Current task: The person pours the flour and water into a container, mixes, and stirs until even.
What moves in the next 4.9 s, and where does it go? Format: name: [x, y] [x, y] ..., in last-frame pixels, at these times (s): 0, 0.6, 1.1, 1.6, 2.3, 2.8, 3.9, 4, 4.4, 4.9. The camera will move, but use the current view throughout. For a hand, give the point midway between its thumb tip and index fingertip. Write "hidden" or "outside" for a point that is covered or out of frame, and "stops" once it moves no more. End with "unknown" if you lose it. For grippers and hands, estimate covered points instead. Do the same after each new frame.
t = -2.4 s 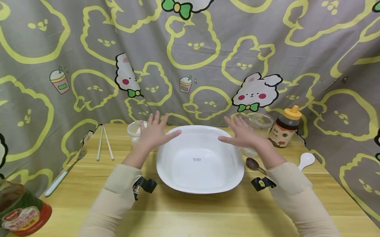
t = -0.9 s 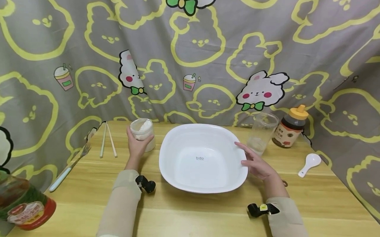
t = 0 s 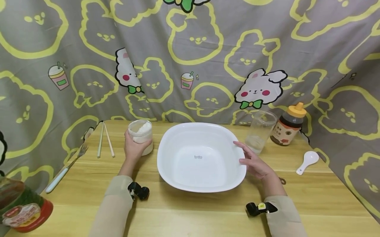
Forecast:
clear jar of flour: [141, 137] [144, 136] [151, 127] [157, 126] [159, 125] [159, 125] [171, 125] [172, 125] [177, 126] [180, 127]
left hand: [140, 134] [143, 133] [150, 128] [155, 127] [156, 127] [157, 126] [167, 126] [169, 126] [173, 127] [178, 127]

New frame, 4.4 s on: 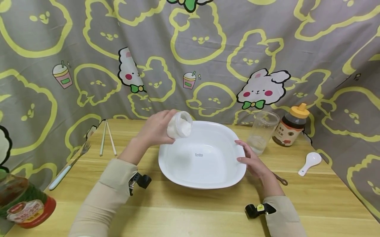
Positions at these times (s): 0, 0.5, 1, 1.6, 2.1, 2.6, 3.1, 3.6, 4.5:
left hand: [175, 126] [180, 126] [183, 127] stops

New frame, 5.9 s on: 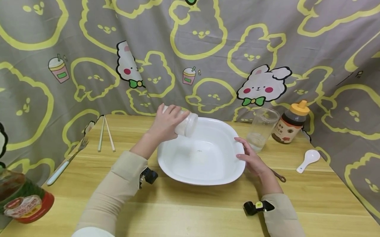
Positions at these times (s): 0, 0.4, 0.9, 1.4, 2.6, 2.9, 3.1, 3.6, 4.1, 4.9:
clear jar of flour: [184, 123] [185, 124] [184, 124] [183, 126] [174, 110] [159, 109] [152, 111] [147, 126] [144, 131] [144, 133]
left hand: [183, 123] [184, 124] [183, 124] [183, 125] [172, 112] [158, 105] [150, 106] [144, 121] [142, 128] [137, 128]

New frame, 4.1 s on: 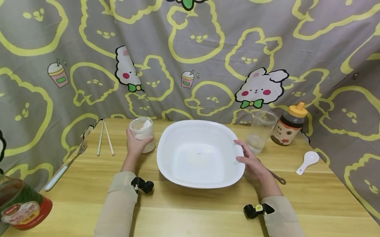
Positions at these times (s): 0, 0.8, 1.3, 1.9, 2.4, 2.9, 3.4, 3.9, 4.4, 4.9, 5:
left hand: [141, 131] [136, 132] [138, 130] [161, 144] [162, 146] stops
right hand: [236, 149] [236, 150] [237, 149] [237, 149] [237, 148] [264, 137] [266, 130] [264, 127] [263, 120] [258, 121] [255, 123]

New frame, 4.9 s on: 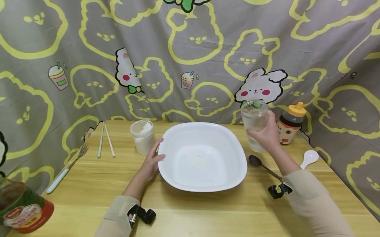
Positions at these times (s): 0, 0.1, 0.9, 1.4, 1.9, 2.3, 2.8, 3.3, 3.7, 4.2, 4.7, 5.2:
tall clear plastic cup: [256, 126] [255, 127] [248, 133] [243, 136] [239, 136] stops
right hand: [257, 121] [255, 122] [242, 132] [235, 134] [230, 135] [228, 137] [228, 136] [230, 136] [231, 136] [231, 136] stops

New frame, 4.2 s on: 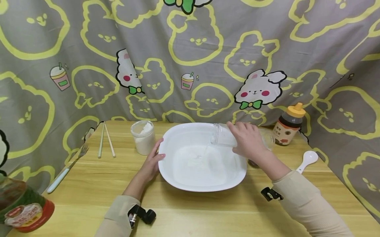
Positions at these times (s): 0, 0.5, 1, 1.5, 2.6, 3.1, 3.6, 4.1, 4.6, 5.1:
tall clear plastic cup: [242, 136] [241, 137] [239, 136] [237, 136] [244, 129] [261, 127] [260, 132] stops
right hand: [231, 137] [231, 137] [228, 138] [227, 138] [242, 126] [264, 120] [265, 125] [267, 132] [279, 154] [285, 174]

